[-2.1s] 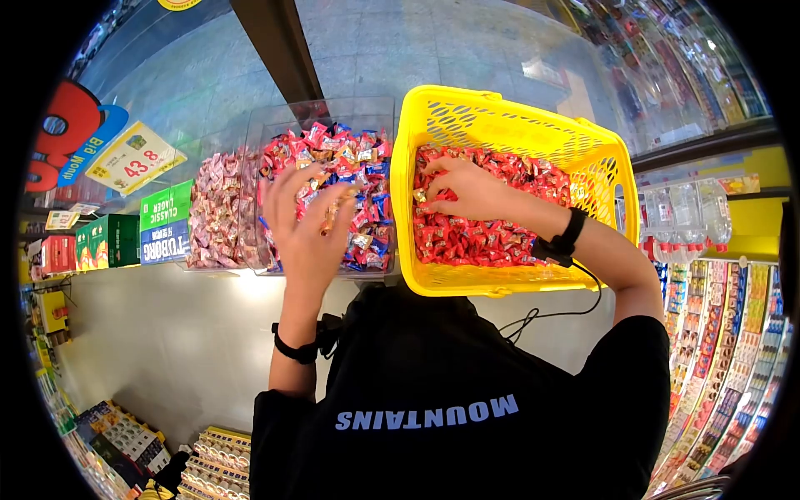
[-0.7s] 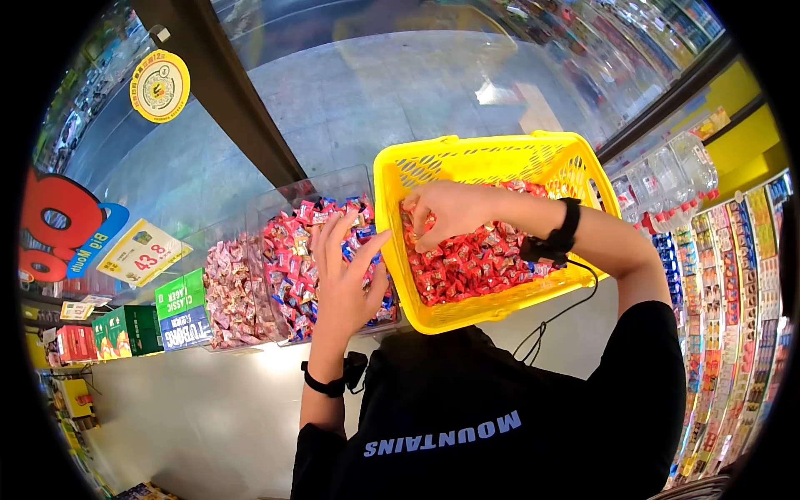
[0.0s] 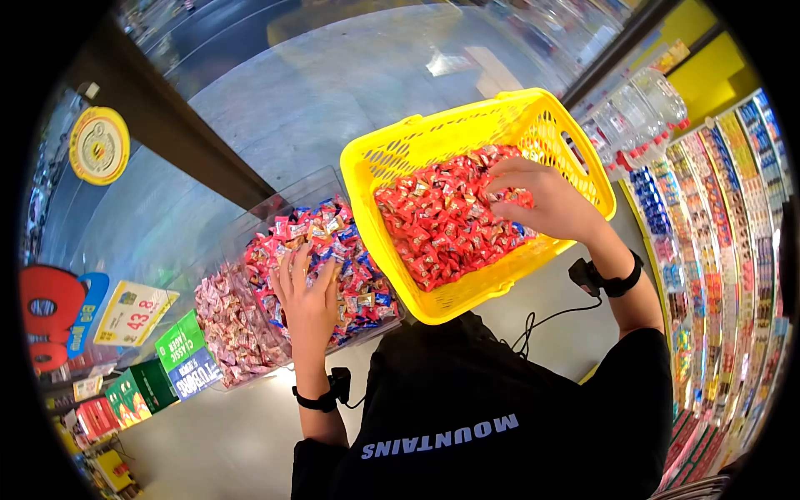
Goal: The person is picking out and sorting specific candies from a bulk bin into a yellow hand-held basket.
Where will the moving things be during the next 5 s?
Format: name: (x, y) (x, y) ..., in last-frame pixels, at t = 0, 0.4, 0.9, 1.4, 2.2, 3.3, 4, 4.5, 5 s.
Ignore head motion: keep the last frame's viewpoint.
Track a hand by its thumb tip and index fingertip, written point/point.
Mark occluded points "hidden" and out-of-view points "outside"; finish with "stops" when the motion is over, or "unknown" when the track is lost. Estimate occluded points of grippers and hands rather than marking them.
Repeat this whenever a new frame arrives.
left hand: (329, 282)/(329, 262) (329, 253)/(343, 220) (535, 180)/(543, 168) (471, 203)/(468, 200) (325, 277)/(315, 275) (488, 198)/(481, 192) (268, 269)/(258, 267) (231, 317)/(221, 316) (276, 295)/(263, 277)
right hand: (497, 212)/(494, 193) (554, 210)/(556, 199) (563, 195)/(565, 184) (565, 195)/(566, 188) (564, 187)/(565, 181) (570, 193)/(573, 186) (568, 185)/(568, 171) stops

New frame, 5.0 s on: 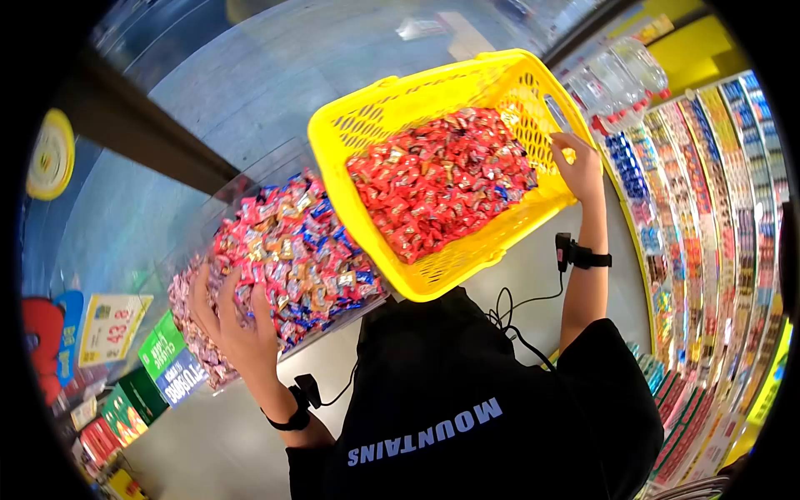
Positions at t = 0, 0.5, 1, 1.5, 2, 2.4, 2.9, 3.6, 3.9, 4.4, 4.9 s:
pink and silver wrapped candy: hidden hidden hidden hidden (461, 210) (370, 225) hidden hidden hidden hidden hidden
left hand: (250, 287)/(233, 270) (412, 232)/(411, 204) (441, 224)/(436, 201) (438, 224)/(433, 202) (461, 229)/(451, 204) (370, 242)/(360, 225) (330, 261)/(320, 252) (449, 229)/(447, 211) (450, 234)/(455, 217) (319, 275)/(309, 271) (366, 239)/(352, 223)
right hand: (555, 148)/(555, 134) (548, 156)/(546, 148) (513, 164)/(506, 154) (498, 193)/(494, 180) (489, 198)/(488, 188) (490, 187)/(471, 173) (494, 170)/(483, 162) (485, 185)/(476, 171) (476, 231)/(461, 217) (430, 170)/(425, 160) (432, 168)/(427, 163)

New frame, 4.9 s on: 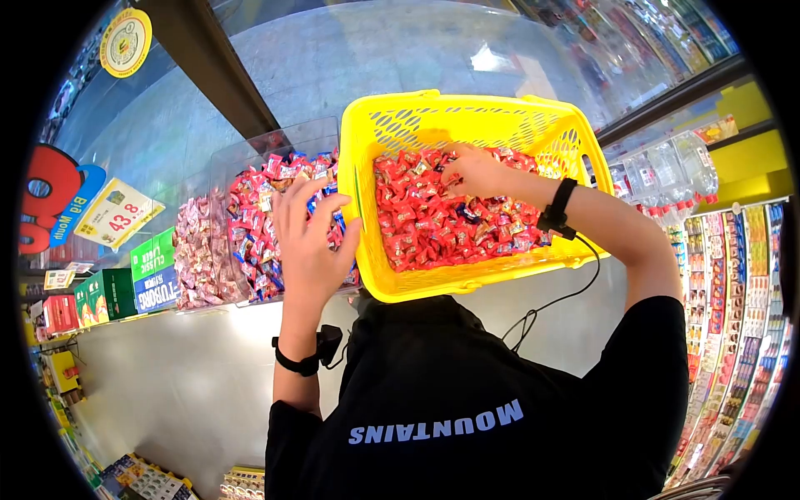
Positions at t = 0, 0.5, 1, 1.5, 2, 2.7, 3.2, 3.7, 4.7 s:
gold wrapped candy: hidden (419, 203) (309, 225) hidden hidden hidden hidden hidden hidden
gold-brown wrapped candy: hidden hidden hidden hidden (395, 201) (303, 236) hidden hidden hidden
gold and white wrapped candy: hidden hidden hidden hidden hidden hidden (436, 189) (379, 223) hidden
left hand: (354, 222)/(345, 201) (397, 231)/(387, 207) (312, 232)/(306, 225) (332, 238)/(322, 215) (331, 222)/(331, 203) (314, 238)/(305, 227) (358, 232)/(354, 209) (373, 227)/(370, 215) (410, 239)/(407, 226)
right hand: (451, 190)/(448, 185) (426, 200)/(419, 196) (431, 176)/(415, 164) (433, 178)/(427, 171) (410, 206)/(411, 194) (474, 201)/(471, 191) (450, 201)/(441, 188) (477, 239)/(468, 225) (446, 230)/(439, 220)

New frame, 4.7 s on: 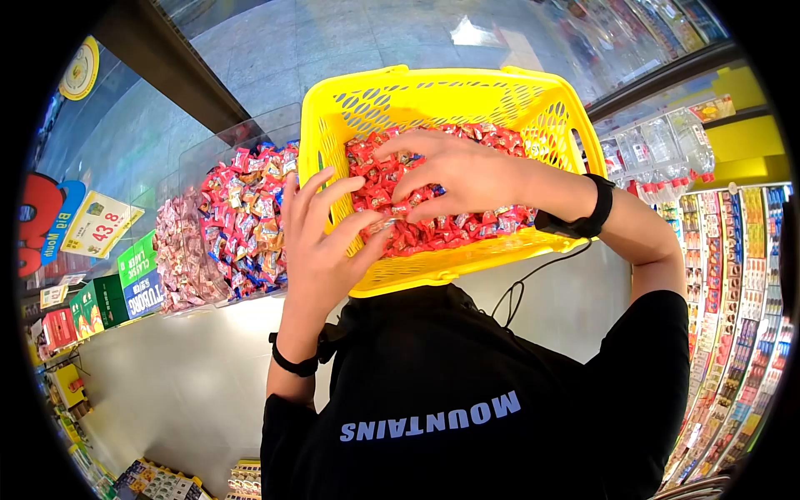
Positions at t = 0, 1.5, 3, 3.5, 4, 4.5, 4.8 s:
left hand: (376, 230)/(370, 216) (268, 224)/(260, 222) (374, 228)/(365, 209) (272, 237)/(256, 227) (305, 229)/(292, 210) (347, 224)/(338, 216) (273, 230)/(259, 217)
right hand: (416, 217)/(408, 206) (448, 209)/(436, 192) (396, 219)/(391, 203) (444, 204)/(443, 195) (433, 196)/(427, 188) (418, 207)/(418, 197) (445, 194)/(448, 180)

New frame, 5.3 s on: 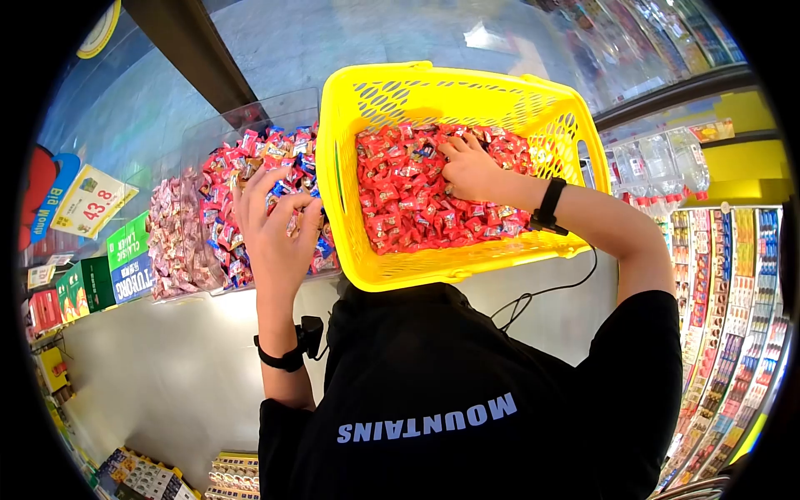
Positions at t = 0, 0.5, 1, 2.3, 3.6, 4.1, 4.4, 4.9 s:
gold and silver wrapped candy: hidden (433, 214) (291, 202) hidden hidden hidden hidden hidden
left hand: (315, 206)/(305, 204) (411, 223)/(420, 202) (292, 210)/(283, 199) (505, 235)/(515, 214) (286, 206)/(282, 188) (499, 130)/(523, 113) (435, 159)/(442, 145) (438, 145)/(435, 141)
right hand: (454, 192)/(454, 176) (448, 224)/(445, 208) (517, 206)/(514, 187) (582, 210)/(588, 195) stops

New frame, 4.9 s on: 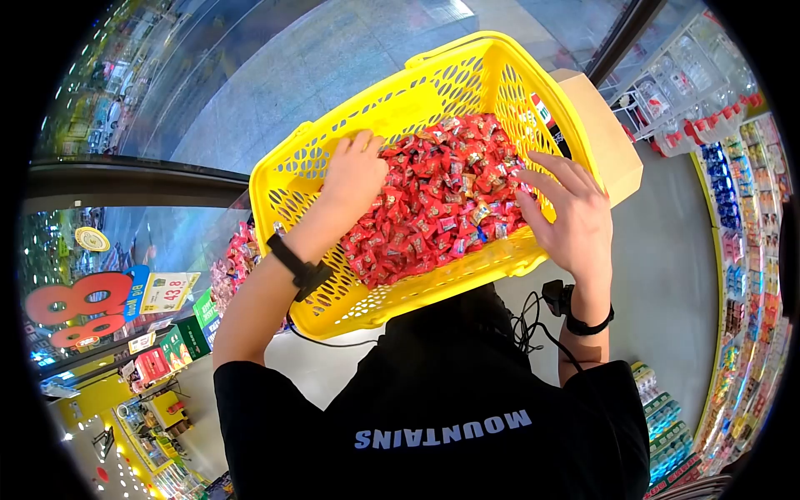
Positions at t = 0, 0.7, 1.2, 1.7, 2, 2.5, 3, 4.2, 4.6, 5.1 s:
orange-gold wrapped candy: hidden hidden hidden hidden hidden hidden hidden hidden (372, 190) (264, 263)
left hand: (375, 177)/(373, 173) (260, 270)/(250, 269) (307, 288)/(290, 257) (307, 281)/(285, 247) (305, 276)/(280, 246) (308, 285)/(281, 252) (301, 284)/(281, 256) (265, 277)/(256, 271) (275, 270)/(268, 259) (260, 274)/(243, 256)
right hand: (525, 194)/(528, 178) (444, 237)/(437, 221) (393, 189)/(387, 185) (404, 188)/(388, 179) (400, 207)/(383, 191) (387, 213)/(371, 207) (397, 188)/(390, 180) (373, 195)/(370, 184) (378, 196)/(375, 190) (276, 263)/(266, 258)

